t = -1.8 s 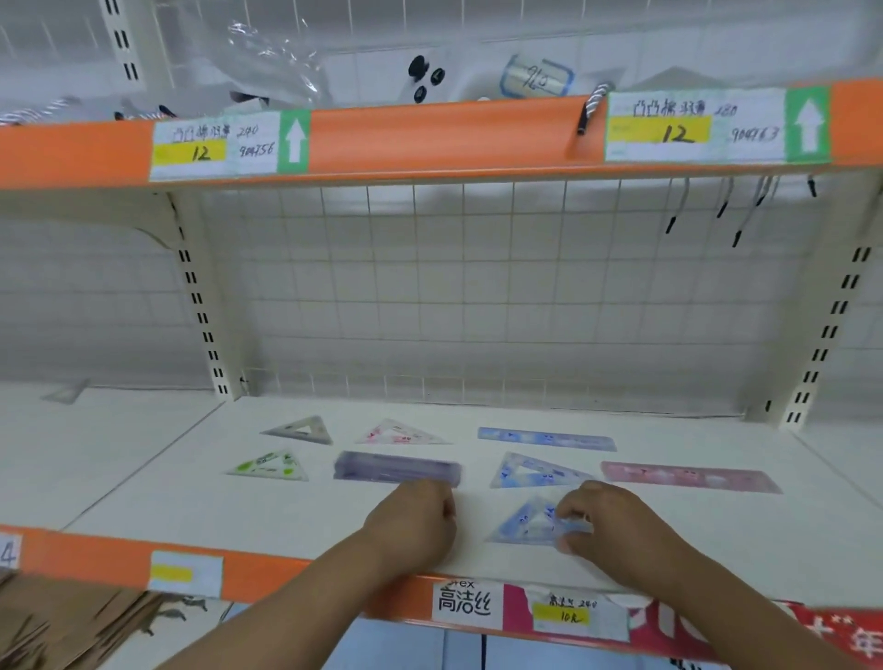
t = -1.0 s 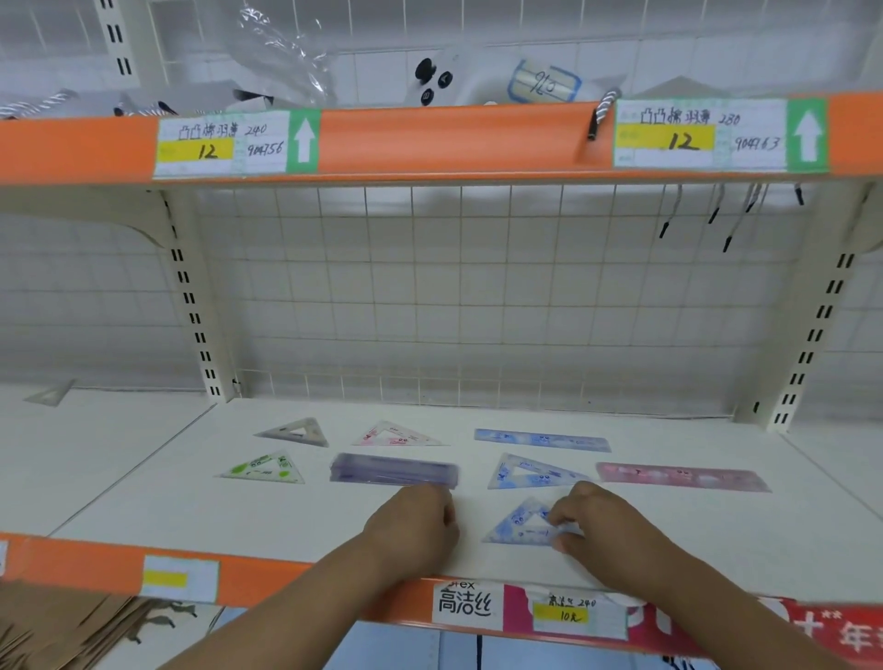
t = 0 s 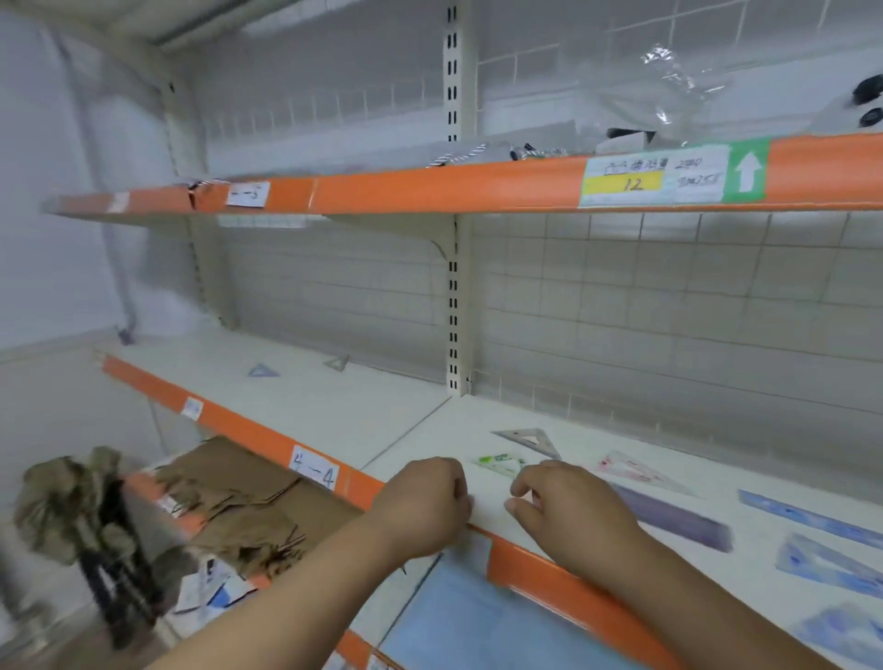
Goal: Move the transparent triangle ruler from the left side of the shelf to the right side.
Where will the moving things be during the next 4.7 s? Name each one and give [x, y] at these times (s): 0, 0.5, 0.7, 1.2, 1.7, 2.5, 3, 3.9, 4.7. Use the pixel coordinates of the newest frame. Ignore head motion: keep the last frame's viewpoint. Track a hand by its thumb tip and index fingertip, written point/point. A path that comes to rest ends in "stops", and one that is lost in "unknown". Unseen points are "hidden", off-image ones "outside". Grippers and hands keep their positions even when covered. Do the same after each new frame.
blue triangle ruler: [262, 372] [262, 372] [262, 372] [262, 372] [262, 372] [251, 364] [246, 347] [253, 359] [310, 380]
left hand: [473, 486]/[466, 497] [268, 434]/[264, 445] [246, 420]/[241, 429] [205, 362]/[204, 371] [211, 354]/[209, 360] [226, 363]/[228, 368] [229, 361]/[239, 367] [245, 364]/[249, 368] [289, 382]/[313, 382]
right hand: [506, 488]/[504, 479] [298, 431]/[311, 429] [271, 411]/[285, 411] [236, 353]/[244, 355] [251, 362]/[254, 367] [245, 363]/[251, 374] [236, 365]/[222, 364] [264, 367]/[272, 348] [329, 395]/[344, 375]

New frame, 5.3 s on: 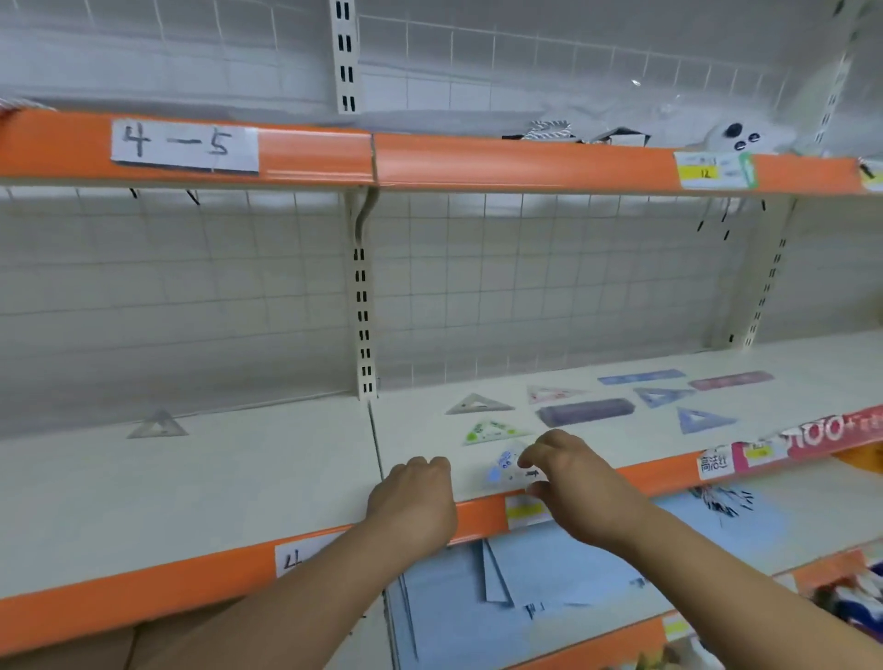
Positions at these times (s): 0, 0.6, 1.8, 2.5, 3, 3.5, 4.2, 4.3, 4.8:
blue triangle ruler: [510, 470] [619, 409] [706, 417] stops
left hand: [435, 490]/[441, 475] [547, 412]/[548, 404] [656, 416]/[640, 410] [644, 420]/[628, 419] [575, 429]/[556, 427] [368, 468]/[350, 466] [164, 462]/[148, 463] [137, 463]/[122, 463] [32, 458]/[17, 460]
right hand: [531, 476]/[514, 453] [631, 416]/[613, 400] [716, 423]/[696, 415] [694, 405]/[676, 394] [608, 403]/[625, 415] [430, 443]/[437, 449] [209, 434]/[223, 437] [187, 443]/[200, 443] [143, 430]/[151, 431]

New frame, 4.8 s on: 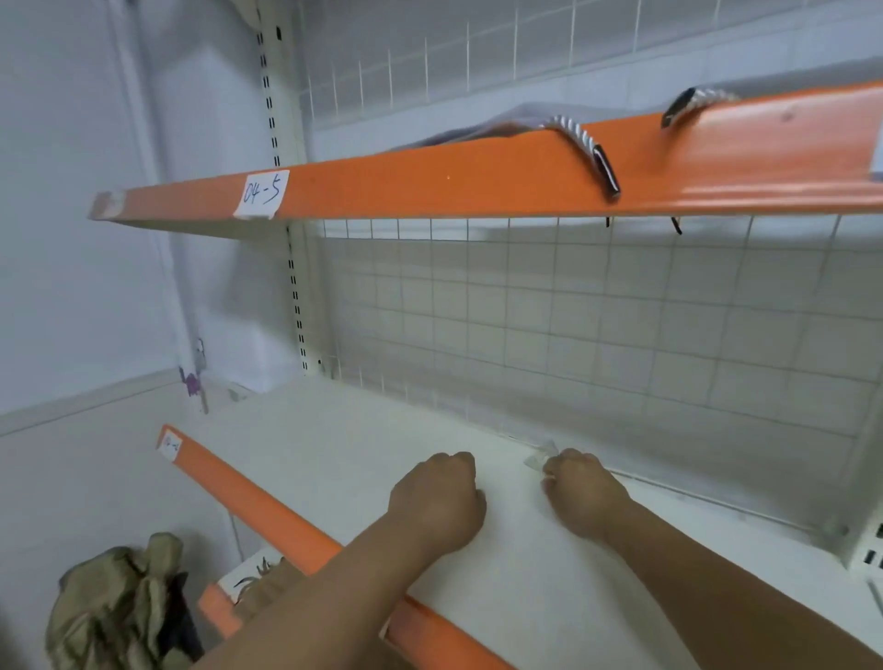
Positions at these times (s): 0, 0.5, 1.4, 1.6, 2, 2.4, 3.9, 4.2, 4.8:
transparent triangle ruler: [542, 457] [545, 485] [539, 542] [546, 543] [539, 511] [570, 518] outside outside outside
left hand: [477, 479]/[465, 470] [473, 488]/[465, 480] [462, 501]/[453, 494] [482, 529]/[469, 514] [510, 518]/[498, 511] [536, 522]/[524, 514] outside outside outside
right hand: [547, 474]/[549, 473] [564, 482]/[556, 485] [517, 542]/[518, 494] [531, 552]/[537, 514] [539, 492]/[532, 468] [571, 534]/[569, 481] outside outside outside

